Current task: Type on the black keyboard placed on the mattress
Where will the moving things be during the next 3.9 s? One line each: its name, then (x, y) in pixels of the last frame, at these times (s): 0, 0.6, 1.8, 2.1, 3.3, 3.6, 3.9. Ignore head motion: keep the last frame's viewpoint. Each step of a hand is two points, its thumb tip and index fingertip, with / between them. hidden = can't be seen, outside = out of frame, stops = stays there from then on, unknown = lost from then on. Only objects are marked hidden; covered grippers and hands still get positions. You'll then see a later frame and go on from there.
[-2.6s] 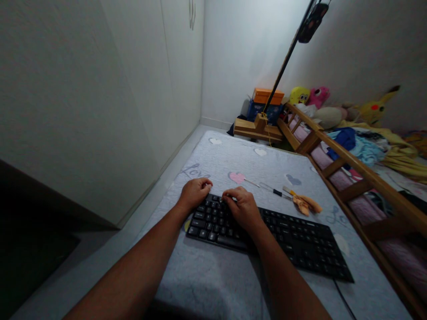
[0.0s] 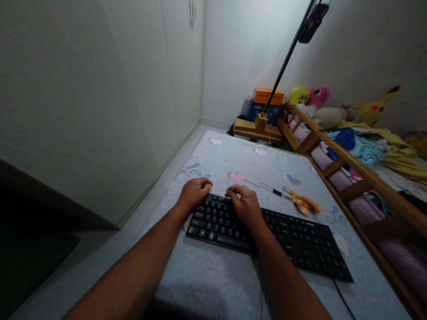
small thin cleaning stick: (236, 196) (236, 197) (231, 195) (229, 195) (228, 195) (227, 195) (225, 196)
right hand: (229, 192)/(224, 195) (228, 194)/(223, 197) (226, 193)/(221, 194) (223, 192)/(217, 193) (221, 192)/(216, 194) (219, 193)/(213, 194) (218, 195)/(211, 195)

